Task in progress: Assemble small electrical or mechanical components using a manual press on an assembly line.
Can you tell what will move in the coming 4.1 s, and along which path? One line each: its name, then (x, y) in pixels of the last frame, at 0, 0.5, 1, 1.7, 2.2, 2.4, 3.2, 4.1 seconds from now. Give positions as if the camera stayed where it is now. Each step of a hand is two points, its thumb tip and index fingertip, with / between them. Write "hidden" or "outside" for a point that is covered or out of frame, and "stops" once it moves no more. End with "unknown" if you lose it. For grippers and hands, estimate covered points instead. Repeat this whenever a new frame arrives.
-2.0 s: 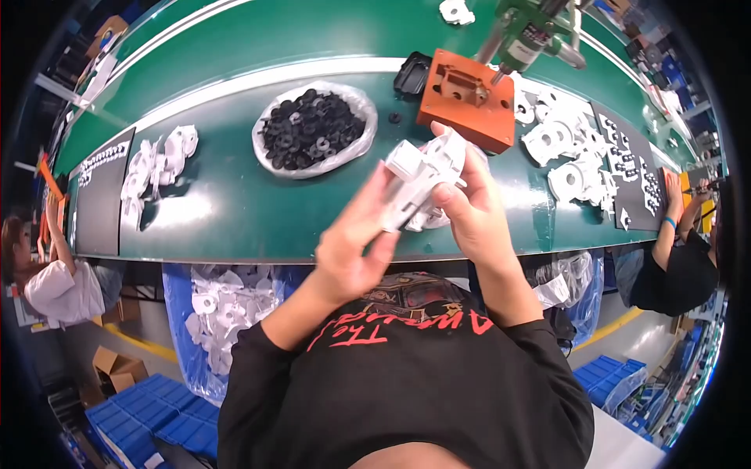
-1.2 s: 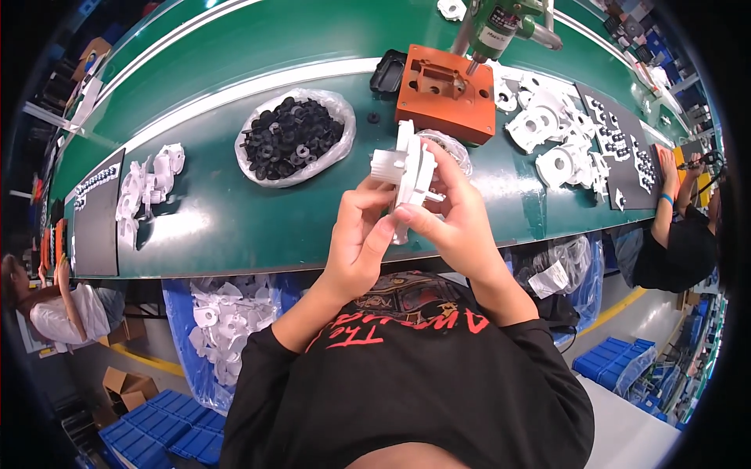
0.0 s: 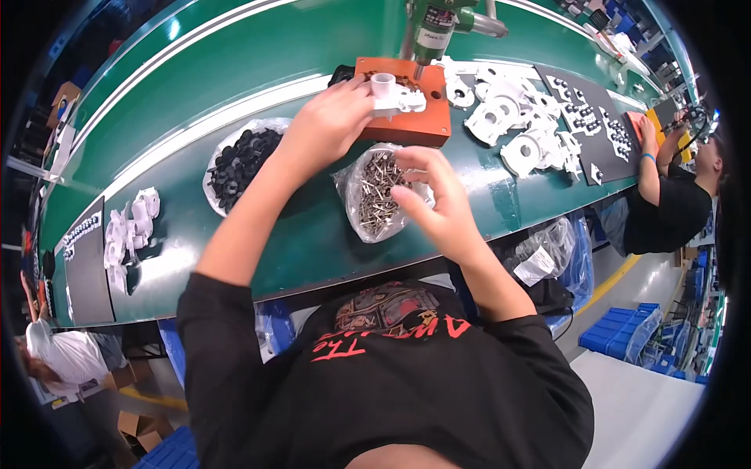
small black round cap: hidden hidden hidden hidden hidden (250, 144) (396, 52) (412, 92)
small metal pin: hidden hidden hidden hidden (377, 167) (386, 157) (467, 149) (422, 85)
left hand: (368, 116)/(372, 102) (389, 102)/(392, 94) (395, 116)/(389, 87) (266, 176)/(261, 166) (267, 172)/(259, 165) (262, 146)/(258, 142) (397, 45)/(395, 47) (412, 77)/(411, 68)
right hand: (395, 192)/(399, 147) (389, 204)/(386, 183) (386, 182)/(381, 167) (382, 181)/(379, 168) (385, 171)/(383, 163) (395, 165)/(393, 154) (474, 146)/(470, 138) (428, 82)/(428, 78)

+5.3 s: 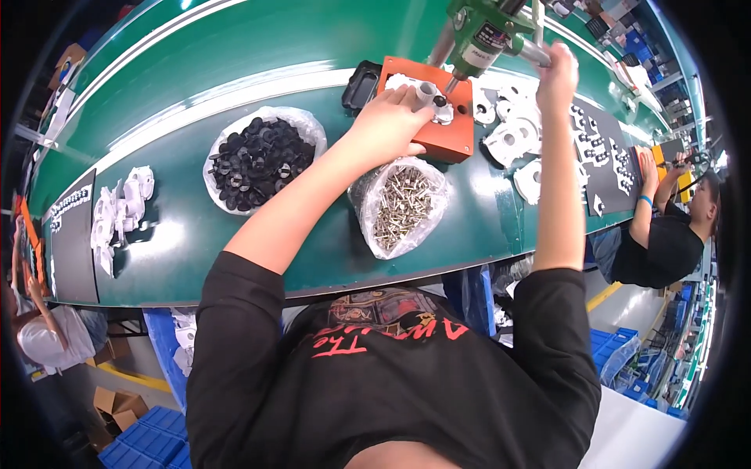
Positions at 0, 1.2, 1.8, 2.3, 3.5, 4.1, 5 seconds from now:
white plastic housing assembly: (422, 98) (440, 104) (327, 40) (443, 5) stops
white oblong plastic housing: (116, 209) (116, 209) (116, 209) (111, 202) (207, 189) (339, 198) (346, 167)
white plastic cover with round hole: (529, 182) (529, 182) (529, 182) (534, 176) (469, 219) (359, 206) (355, 191)
metal press lever: (539, 23) (565, 43) (549, 33) stops
left hand: (420, 145)/(429, 112) (430, 103)/(426, 76) (350, 59)/(335, 38) (133, 196)/(112, 187) (178, 174)/(215, 150) (330, 184)/(346, 150) (318, 172)/(330, 167)
right hand: (554, 44)/(549, 40) outside (549, 185)/(559, 179) (540, 189)/(539, 193) (514, 169)/(489, 171) (358, 253)/(359, 202) (353, 247)/(343, 178)

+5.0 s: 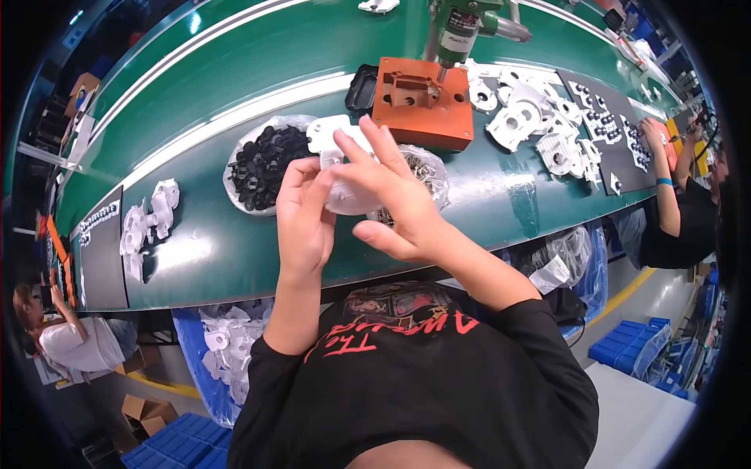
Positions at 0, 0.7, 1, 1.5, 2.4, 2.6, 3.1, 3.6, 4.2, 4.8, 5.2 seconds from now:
white oblong plastic housing: (337, 158) (406, 77) (409, 85) (418, 80) (415, 93) stops
small black round cap: hidden hidden hidden hidden hidden hidden hidden (340, 91) (416, 53) (430, 91) (430, 93)
small metal pin: hidden hidden hidden hidden hidden hidden hidden hidden (422, 170) (453, 172) (443, 168)
left hand: (315, 167)/(327, 162) (399, 90)/(399, 81) (406, 100)/(410, 94) (414, 98)/(421, 92) (376, 121)/(371, 97) (298, 156)/(294, 144) (286, 165)/(282, 160) (330, 85)/(330, 82) (413, 49)/(406, 51) (426, 83)/(426, 75) (428, 76)/(425, 67)
right hand: (348, 228)/(334, 168) (473, 197)/(468, 186) (453, 197)/(446, 192) (444, 192)/(439, 186) (407, 192)/(403, 180) (408, 188)/(405, 180) (427, 177)/(422, 167) (405, 185)/(408, 181) (430, 179)/(434, 178) (469, 163)/(466, 160) (451, 173)/(447, 164)

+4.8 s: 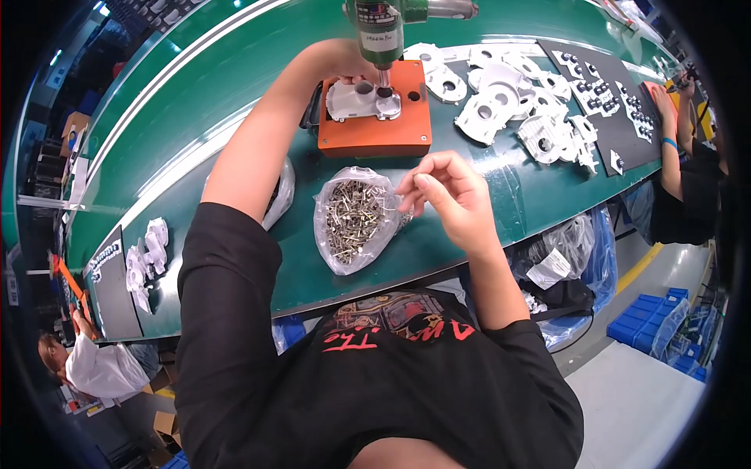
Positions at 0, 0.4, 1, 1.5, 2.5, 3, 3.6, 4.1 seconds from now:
white oblong plastic housing: (363, 101) (363, 101) (367, 98) (367, 97) (371, 97) (381, 96) (364, 100) (239, 105)
small metal pin: (401, 191) (393, 186) (391, 87) (391, 92) hidden hidden hidden hidden
metal press lever: outside outside outside outside (477, 33) outside outside outside
left hand: (378, 83)/(377, 74) (377, 76)/(374, 66) (385, 147)/(373, 104) (389, 148)/(377, 106) (395, 151)/(384, 109) (371, 95)/(364, 75) (368, 89)/(347, 64) (208, 141)/(195, 125)
right hand: (418, 178)/(417, 174) (403, 190)/(397, 181) (393, 87)/(399, 83) (400, 102)/(397, 91) (531, 150)/(547, 131) unknown

